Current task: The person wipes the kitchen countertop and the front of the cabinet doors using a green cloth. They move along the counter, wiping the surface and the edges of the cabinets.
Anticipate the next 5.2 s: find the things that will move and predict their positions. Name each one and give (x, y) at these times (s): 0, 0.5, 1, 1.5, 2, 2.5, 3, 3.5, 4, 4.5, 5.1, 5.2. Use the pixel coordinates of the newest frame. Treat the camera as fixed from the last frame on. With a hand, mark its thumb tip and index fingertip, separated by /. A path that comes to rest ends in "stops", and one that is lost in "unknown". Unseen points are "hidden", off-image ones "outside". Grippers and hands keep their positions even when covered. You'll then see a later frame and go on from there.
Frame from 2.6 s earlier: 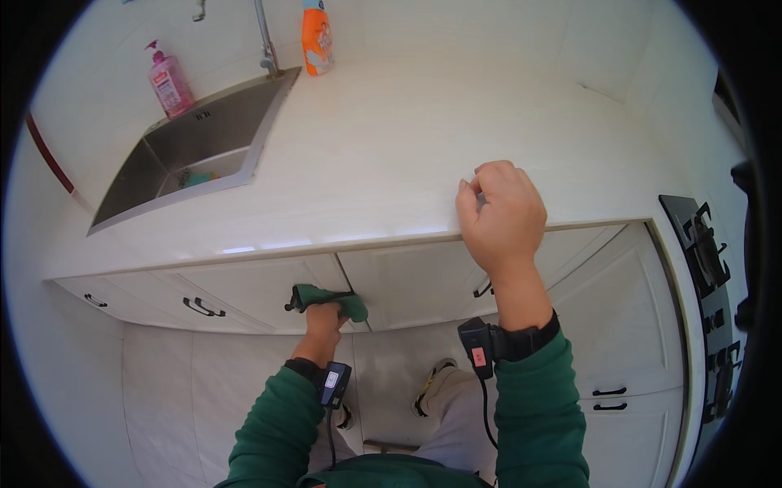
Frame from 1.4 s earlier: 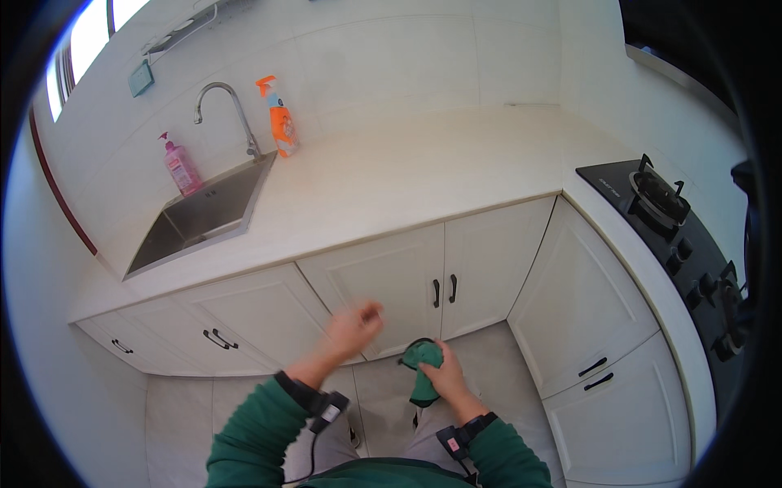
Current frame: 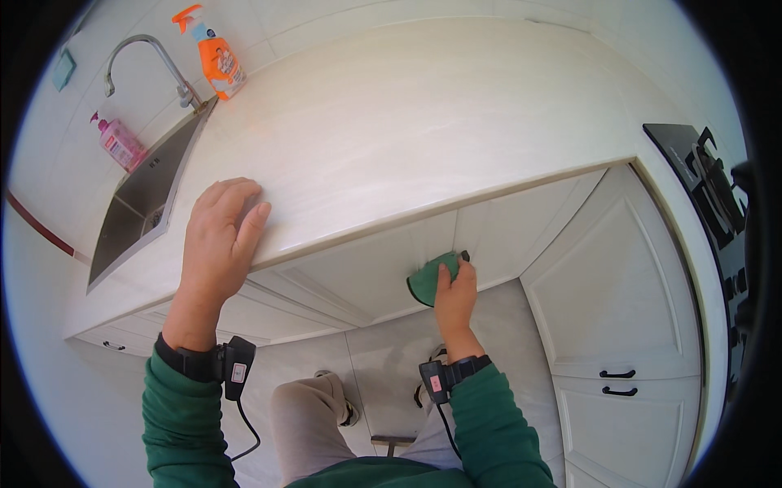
green cloth: (431, 277) (432, 275) (435, 274) (432, 301) (429, 292) (457, 295) (456, 265) (458, 265) (461, 287) (457, 266) (456, 267) (453, 277)
left hand: (263, 206)/(254, 192) (260, 205)/(251, 194) (260, 205)/(252, 195) (260, 208)/(251, 194) (253, 209)/(251, 195) (254, 208)/(249, 194) (251, 208)/(248, 193) (253, 208)/(247, 194) (251, 207)/(247, 193) (252, 210)/(247, 194) (248, 211)/(245, 193) (245, 213)/(244, 194)
right hand: (443, 265)/(456, 258) (429, 271)/(450, 261) (432, 270)/(450, 258) (438, 290)/(450, 287) (436, 285)/(449, 275) (465, 281)/(475, 276) (464, 255)/(475, 251) (465, 261)/(479, 252) (468, 273)/(475, 266) (453, 268)/(471, 257) (453, 270)/(469, 259) (452, 274)/(467, 264)

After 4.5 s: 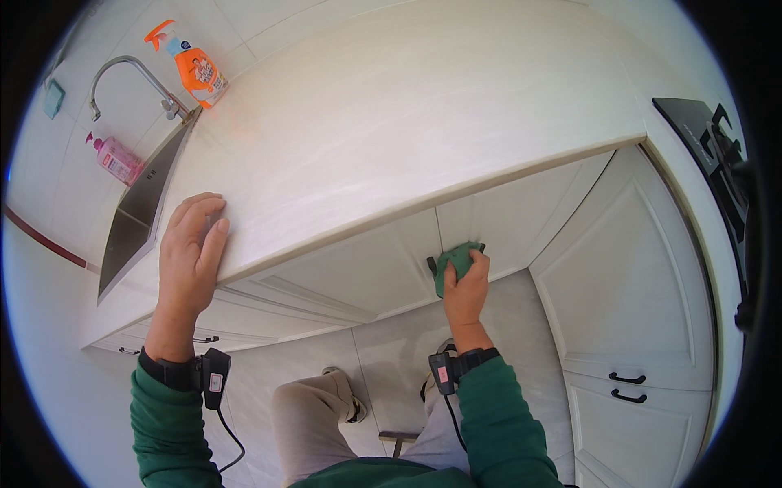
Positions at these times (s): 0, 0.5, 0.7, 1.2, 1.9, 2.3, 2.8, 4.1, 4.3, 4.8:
green cloth: (455, 262) (454, 263) (452, 273) (460, 287) (435, 289) (437, 282) (436, 281) (431, 299) (428, 271) (402, 283)
right hand: (450, 264)/(469, 252) (450, 266)/(468, 254) (450, 270)/(466, 258) (462, 280)/(476, 269) (438, 279)/(450, 273) (438, 284)/(450, 268) (437, 285)/(448, 266) (438, 286)/(448, 273) (428, 278)/(441, 255) (401, 290)/(409, 269)

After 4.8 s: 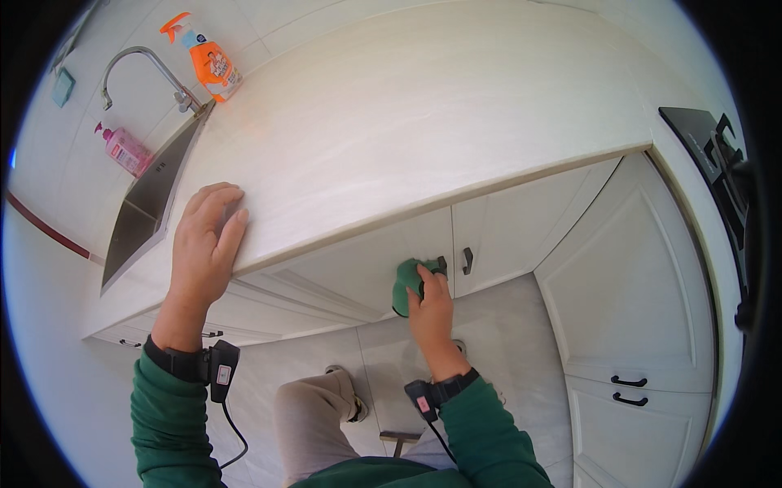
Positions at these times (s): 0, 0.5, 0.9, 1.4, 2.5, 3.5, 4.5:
green cloth: (412, 282) (417, 271) (414, 274) (442, 271) (482, 273) (480, 280) (492, 271)
right hand: (410, 290)/(419, 268) (410, 284)/(426, 258) (409, 284)/(425, 258) (450, 278)/(464, 250) (490, 265)/(501, 257) (489, 274)/(498, 268) (499, 267)/(512, 255)

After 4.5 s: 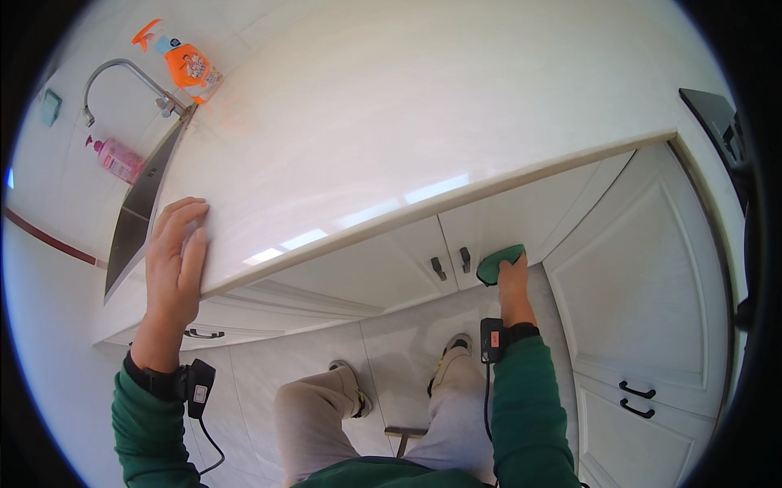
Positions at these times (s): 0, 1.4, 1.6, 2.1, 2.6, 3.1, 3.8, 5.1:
green cloth: (497, 264) (537, 214) (536, 210) (535, 214) (478, 224) (519, 190) (590, 181) (531, 211)
right hand: (504, 260)/(518, 247) (549, 219)/(568, 182) (541, 225)/(558, 187) (548, 220)/(568, 187) (476, 253)/(491, 202) (512, 218)/(528, 167) (602, 186)/(628, 156) (534, 216)/(569, 183)

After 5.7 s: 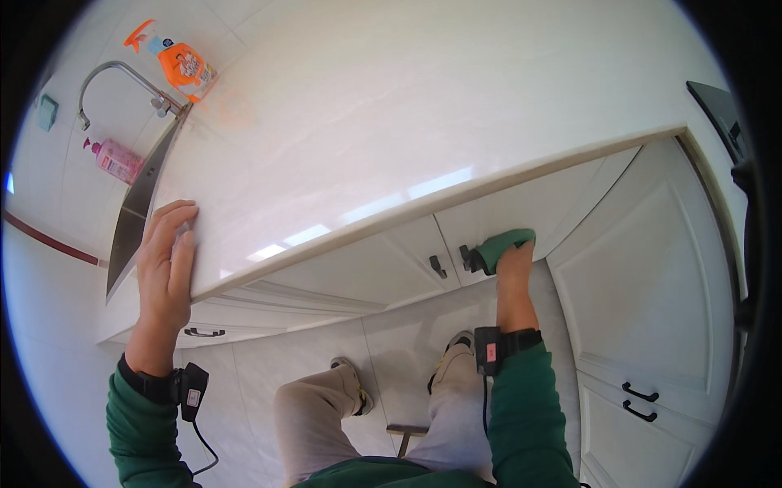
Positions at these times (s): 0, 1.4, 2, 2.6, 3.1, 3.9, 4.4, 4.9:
green cloth: (499, 248) (530, 256) (534, 212) (550, 243) (534, 263) (470, 282) (393, 302) (366, 346)
left hand: (182, 238)/(190, 214) (172, 243)/(184, 218) (178, 240)/(188, 214) (180, 239)/(189, 216) (168, 248)/(183, 218) (183, 241)/(190, 216) (202, 214)/(190, 192) (281, 406)/(266, 391)
right hand: (509, 245)/(523, 233) (527, 254)/(523, 255) (537, 226)/(569, 201) (565, 250)/(581, 232) (546, 246)/(551, 239) (481, 272)/(477, 268) (403, 298)/(397, 284) (372, 339)/(370, 305)

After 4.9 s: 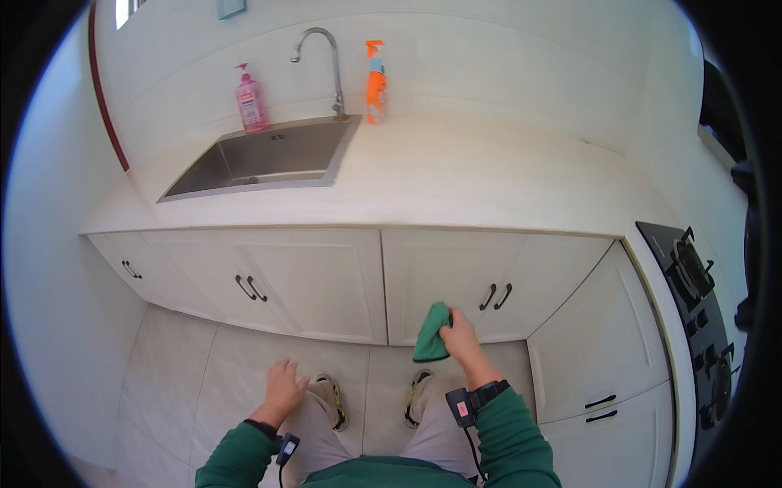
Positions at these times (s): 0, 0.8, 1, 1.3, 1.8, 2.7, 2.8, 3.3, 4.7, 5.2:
green cloth: (433, 333) (395, 221) (338, 221) (343, 219) (503, 227) (279, 230) (254, 223) (234, 224) (499, 227) (317, 220)
left hand: (307, 380)/(295, 363) (292, 394)/(286, 390) (289, 394)/(285, 391) (292, 394)/(286, 392) (292, 393)/(286, 390) (287, 399)/(281, 396) (286, 400)/(280, 398) (288, 400)/(283, 397) stops
right hand: (443, 325)/(445, 305) (397, 222)/(387, 203) (344, 225)/(327, 208) (349, 223)/(336, 212) (514, 232)/(506, 211) (290, 228)/(270, 206) (257, 222)/(240, 207) (236, 236)/(232, 207) (504, 241)/(501, 208) (327, 233)/(309, 209)

